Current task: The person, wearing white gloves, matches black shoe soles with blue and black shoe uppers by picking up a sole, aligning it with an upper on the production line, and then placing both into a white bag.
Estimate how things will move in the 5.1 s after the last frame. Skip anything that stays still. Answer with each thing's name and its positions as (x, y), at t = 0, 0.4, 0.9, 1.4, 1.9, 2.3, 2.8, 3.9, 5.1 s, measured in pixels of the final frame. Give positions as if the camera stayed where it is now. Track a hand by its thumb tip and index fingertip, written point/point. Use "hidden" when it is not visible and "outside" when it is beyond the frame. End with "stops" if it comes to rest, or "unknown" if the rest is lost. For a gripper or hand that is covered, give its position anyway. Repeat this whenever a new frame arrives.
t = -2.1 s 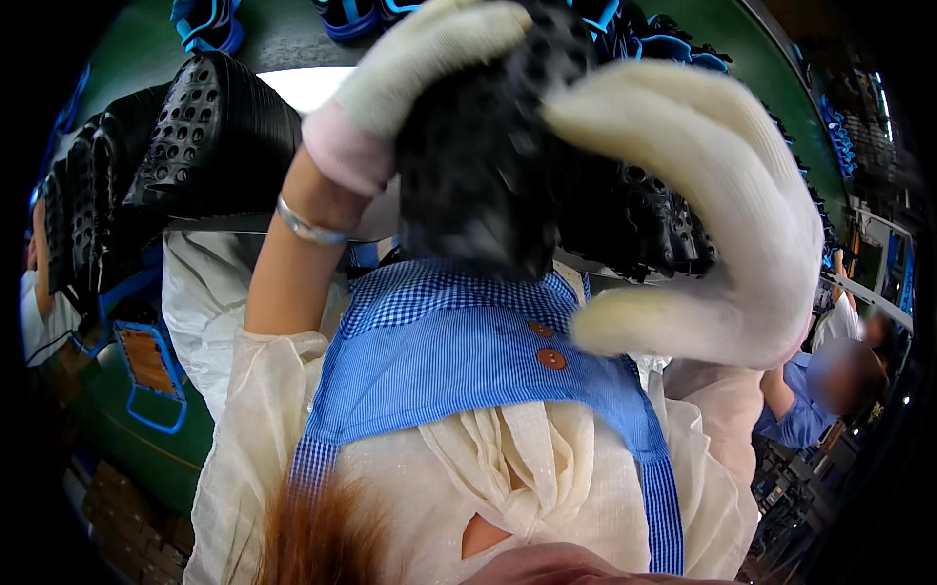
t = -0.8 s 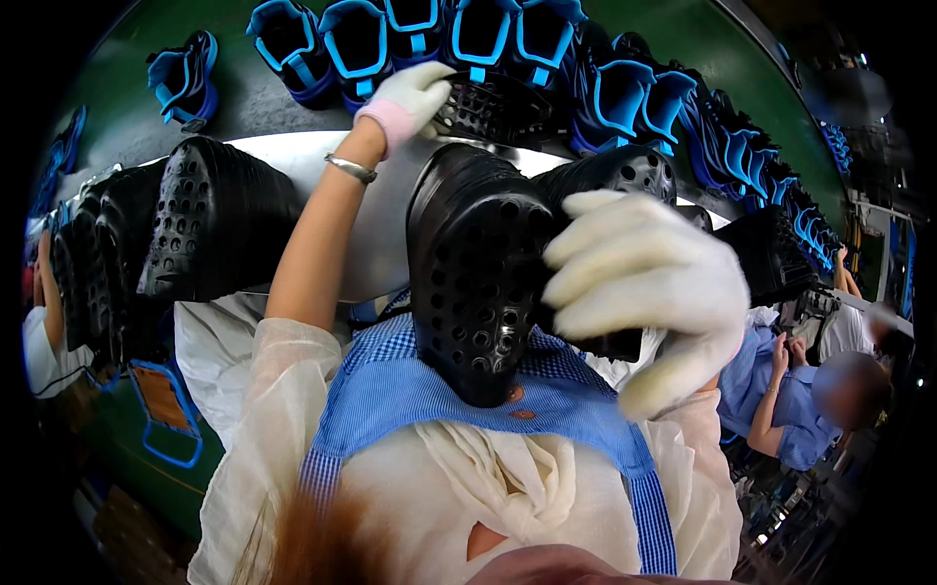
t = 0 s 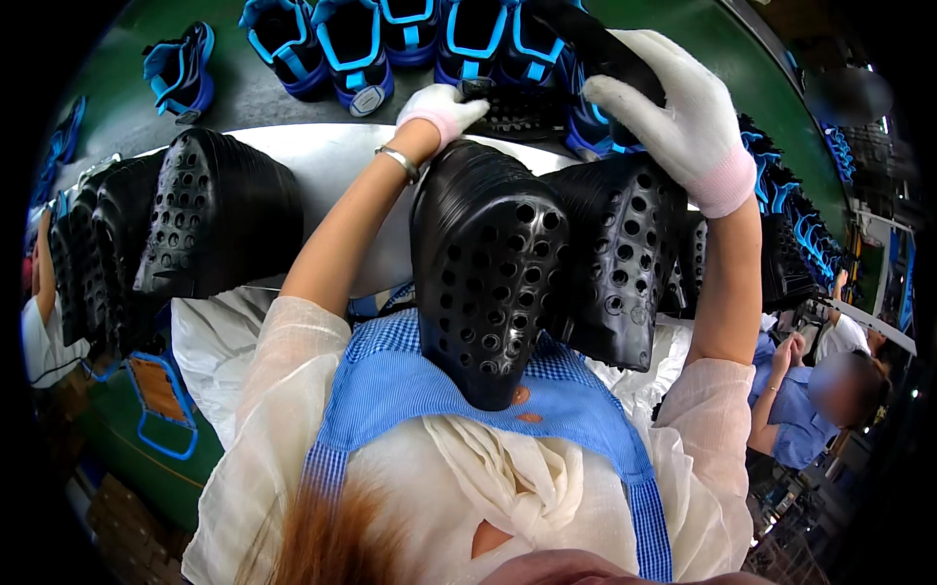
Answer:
stack of black perforated shoe inserts: (486, 263) (486, 263) (486, 263) (486, 263) (498, 329) (481, 252) (525, 185) (488, 221) (488, 221)
stack of black perforated shoe inserts: (618, 256) (618, 256) (618, 256) (618, 256) (618, 256) (614, 239) (616, 266) (624, 274) (624, 274)
black perforated shoe insert: (600, 51) (591, 28) (634, 106) (491, 332) (511, 341) (496, 292) (532, 189) (513, 241) (513, 241)
black perforated shoe insert: (520, 113) (501, 59) (638, 158) (489, 340) (508, 348) hidden hidden hidden hidden
black perforated shoe insert: (632, 260) (632, 260) (632, 260) (632, 260) (632, 260) (627, 231) (623, 264) hidden (647, 296)
blue and black sneaker: hidden hidden hidden hidden hidden hidden hidden (277, 56) (381, 36)
left hand: (481, 106)/(458, 109) (448, 27)/(461, 11) outside (563, 240)/(580, 144) (551, 253)/(566, 167) (503, 420)/(532, 349) (566, 275)/(573, 188) (360, 26)/(342, 27) (424, 32)/(418, 6)
right hand: (597, 87)/(598, 38) (590, 74)/(589, 15) (651, 35)/outside (652, 302)/(665, 179) (660, 361)/(685, 251) (684, 210)/(665, 134) (648, 171)/(606, 157) (558, 370)/(553, 256) (654, 420)/(709, 342)

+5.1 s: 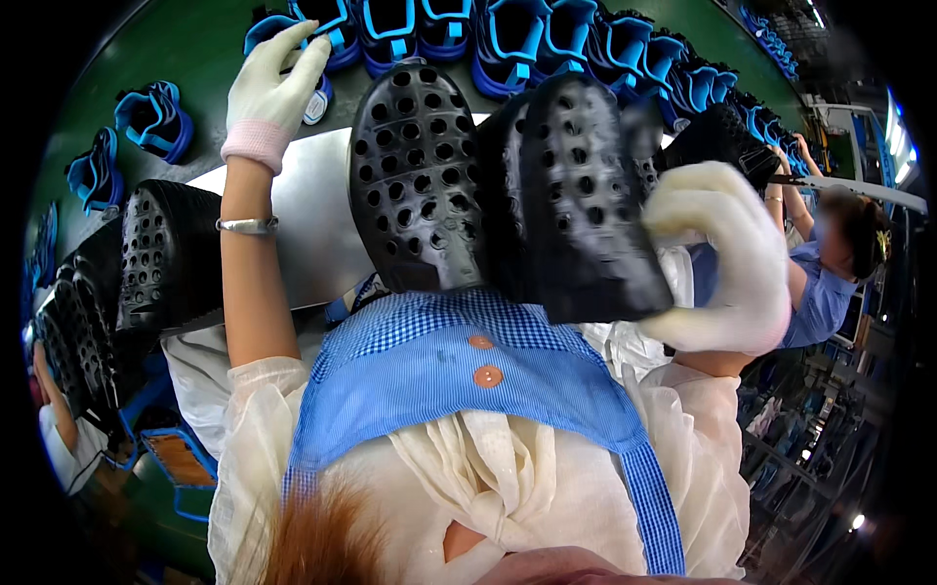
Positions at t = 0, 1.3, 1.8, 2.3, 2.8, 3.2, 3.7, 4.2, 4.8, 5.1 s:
black perforated shoe insert: (583, 197) (280, 73) (268, 50) (258, 50) (307, 14) (309, 7) (292, 27) hidden hidden hidden
blue and black sneaker: (286, 58) (111, 166) stops
blue and black sneaker: (325, 32) (325, 32) (308, 54) (272, 68) (229, 77) (181, 102) stops
blue and black sneaker: (388, 32) (388, 32) (388, 32) (388, 32) (388, 32) (268, 17) (271, 34) (269, 46) (242, 45) (230, 52)
left hand: (318, 42)/(310, 23) (255, 67)/(282, 61) (311, 75)/(295, 70) (297, 88)/(282, 82) (286, 77)/(267, 65) (306, 41)/(302, 41) (321, 54)/(315, 60) (316, 80)/(318, 85) (282, 71)/(279, 87) (274, 74)/(273, 86)
right hand: (636, 321)/(659, 215) (274, 83)/(321, 62) (263, 55)/(308, 34) (251, 40)/(302, 23) (312, 6)/outside outside (290, 13)/(344, 2) (275, 50)/(286, 43) (247, 70)/(252, 68) (262, 26)/(272, 19)

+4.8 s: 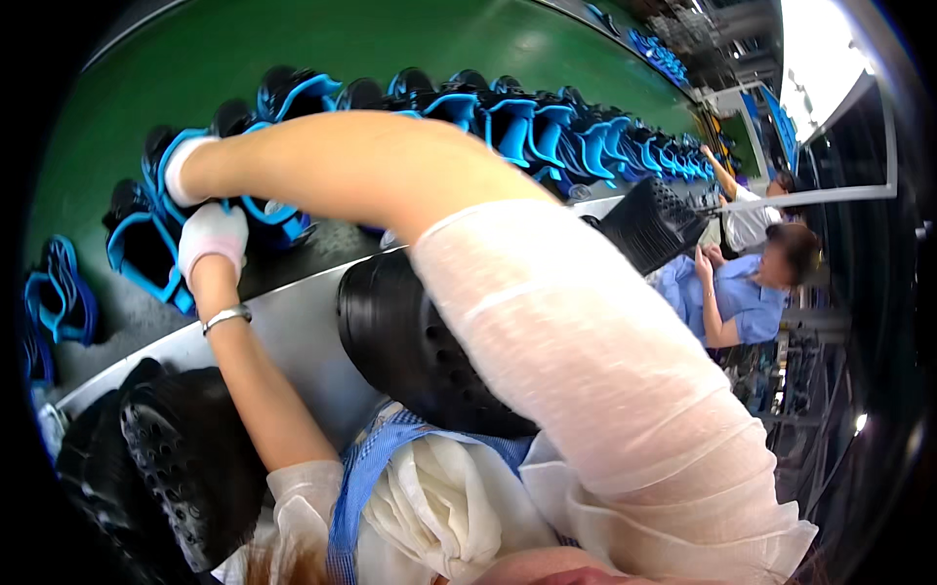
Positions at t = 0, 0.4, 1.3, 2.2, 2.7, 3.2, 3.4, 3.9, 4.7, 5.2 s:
black perforated shoe insert: (477, 374) (477, 374) (448, 378) (254, 302) (219, 207) (182, 196) hidden hidden hidden hidden
blue and black sneaker: (146, 249) (146, 249) (138, 246) (166, 210) (166, 210) (162, 221) (171, 208) (172, 217) (127, 239) (109, 243)
blue and black sneaker: (187, 175) (181, 192) hidden (135, 242) stops
left hand: (233, 206)/(229, 222) (225, 211)/(223, 221) (170, 242)/(157, 229) (184, 289)/(229, 231) (203, 230)/(188, 232) (225, 238)/(196, 226) (228, 235)/(196, 224) (223, 240)/(195, 231) (209, 254)/(157, 262) (175, 226)/(151, 216)
right hand: (188, 196)/(190, 192) (219, 166)/(223, 150) (539, 447)/(512, 388) (352, 327)/(291, 266) (223, 230)/(261, 193) (168, 204)/(194, 176) (168, 200)/(188, 180) (178, 193)/(178, 189) (410, 195)/(416, 182) (576, 297)/(565, 267)

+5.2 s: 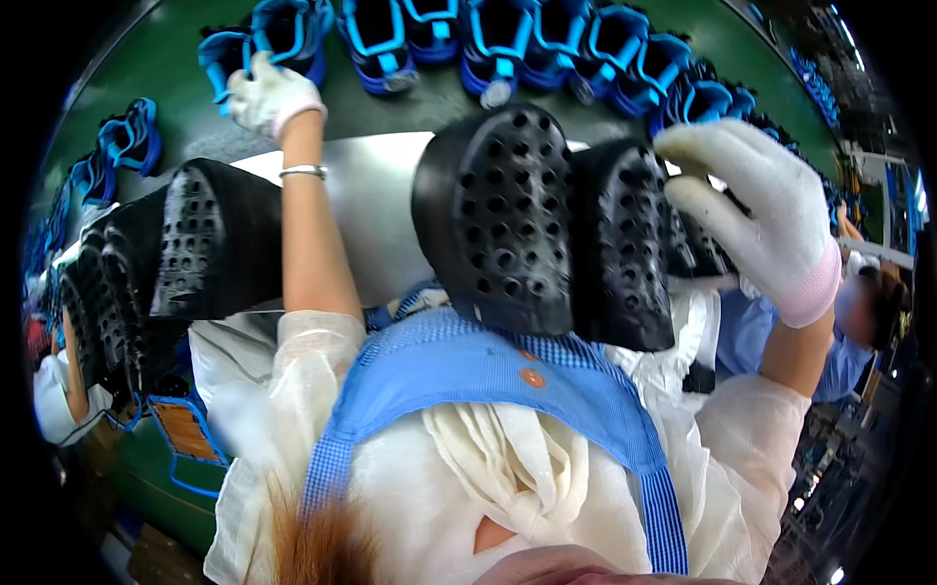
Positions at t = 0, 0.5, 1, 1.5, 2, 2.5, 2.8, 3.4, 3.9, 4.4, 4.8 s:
black perforated shoe insert: (512, 216) (510, 208) (507, 180) (351, 67) (378, 23) hidden hidden hidden hidden hidden hidden
blue and black sneaker: (227, 66) (208, 81) stops
blue and black sneaker: (376, 44) (376, 44) (376, 44) (376, 44) (346, 18) (349, 26) (347, 27) (349, 30) (371, 59) (302, 70) (276, 40)
blue and black sneaker: (495, 47) (495, 47) (495, 47) (495, 47) (495, 47) (495, 47) (495, 47) (495, 47) (495, 47) (446, 33) (467, 31)
left hand: (298, 61)/(276, 49) (367, 69)/(345, 46) (321, 40)/(372, 19) (279, 43)/(307, 31) (387, 64)/(357, 46) (384, 67)/(357, 48) (380, 65)/(356, 48) (374, 82)/(356, 67) (372, 129)/(363, 113) (322, 93)/(302, 92) (302, 39)/(289, 15)
right hand: (686, 193)/(680, 152) (581, 336)/(567, 243) (598, 323)/(590, 164) (353, 105)/(393, 69) (374, 13)/(423, 3) (377, 35)/(374, 31) (377, 30)/(373, 22) (349, 31)/(359, 21) (553, 77)/(556, 68) (461, 68)/(470, 55) (502, 54)/(500, 44)

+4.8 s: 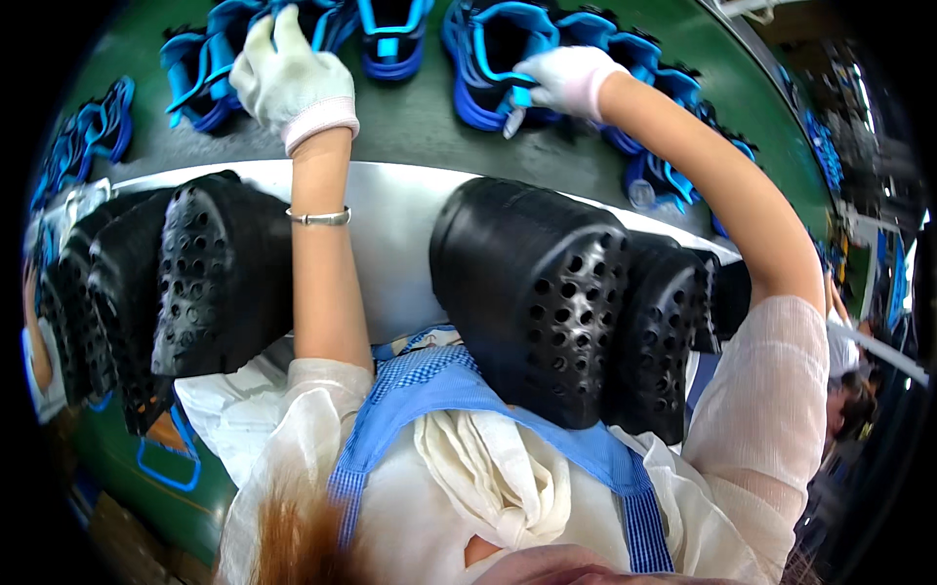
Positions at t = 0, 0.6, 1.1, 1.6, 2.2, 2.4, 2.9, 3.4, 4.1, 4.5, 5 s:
black perforated shoe insert: (666, 344) (666, 344) (669, 351) (728, 376) (381, 79) (386, 83) (356, 48) (365, 48) hidden hidden hidden
blue and black sneaker: (392, 35) (393, 62) (386, 52) (373, 40) (373, 40) (373, 40) (363, 46) (362, 45) (364, 47) (338, 55) (292, 64)
blue and black sneaker: (495, 61) (457, 51) (457, 51) (457, 51) (457, 51) (457, 51) (457, 51) (457, 51) (457, 51) (457, 51) (386, 47)
left hand: (316, 44)/(306, 14) (421, 98)/(401, 98) (425, 89)/(399, 80) (439, 50)/(423, 3) (328, 69)/(386, 44) (350, 68)/(375, 72) (395, 105)/(366, 82) (384, 100)/(353, 79) (371, 101)/(341, 80) (352, 97)/(317, 79) (412, 77)/(389, 73)
right hand: (529, 95)/(526, 82) (668, 434)/(700, 355) (646, 442)/(691, 370) (704, 452)/(766, 366) (423, 132)/(463, 98) (418, 104)/(472, 88) (356, 32)/(401, 36) (362, 34)/(394, 34) (354, 65)/(354, 64) (329, 40)/(343, 35) (479, 81)/(478, 56)

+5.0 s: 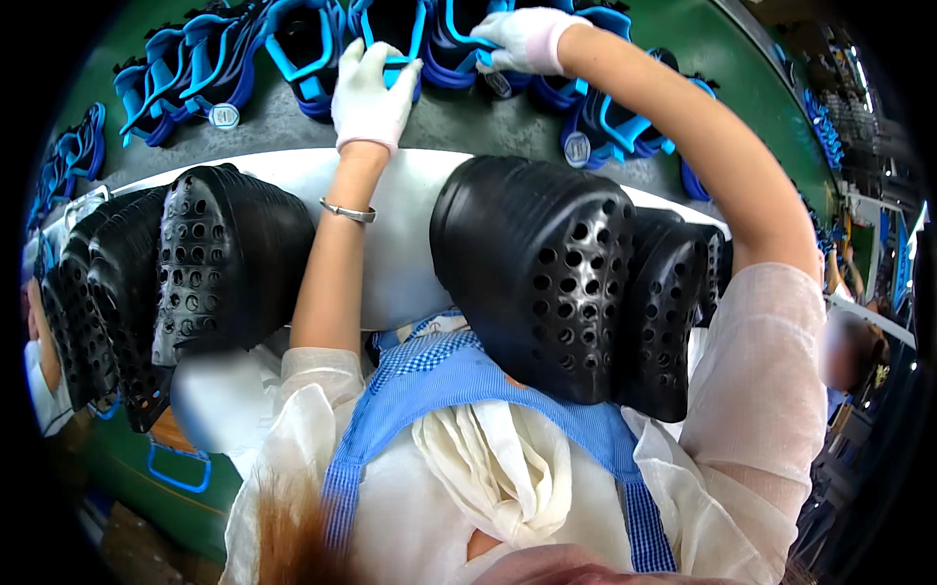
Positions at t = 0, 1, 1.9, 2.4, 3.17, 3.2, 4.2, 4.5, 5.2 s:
black perforated shoe insert: (578, 292) (576, 279) (421, 74) (440, 35) hidden hidden hidden hidden hidden
black perforated shoe insert: (671, 319) (671, 319) (671, 319) (671, 319) (671, 319) (671, 319) (671, 319) (661, 309) (623, 158)
blue and black sneaker: (389, 37) (451, 77) (411, 19) (409, 34) (398, 32) (399, 33) (364, 41) (359, 35) (344, 61)
left hand: (418, 65)/(394, 61) (457, 103)/(428, 60) (362, 31)/(396, 24) (449, 91)/(432, 67) (441, 85)/(429, 91) (439, 87)/(427, 92) (376, 52)/(346, 28) (409, 74)/(389, 40) outside/(571, 21)
right hand: (484, 67)/(481, 43) (622, 376)/(631, 298) (454, 111)/(478, 84) (456, 20)/(488, 21) (423, 39)/(420, 37) (420, 39)/(416, 37) (694, 399)/(728, 319) (657, 410)/(694, 337) (688, 274)/(727, 168)

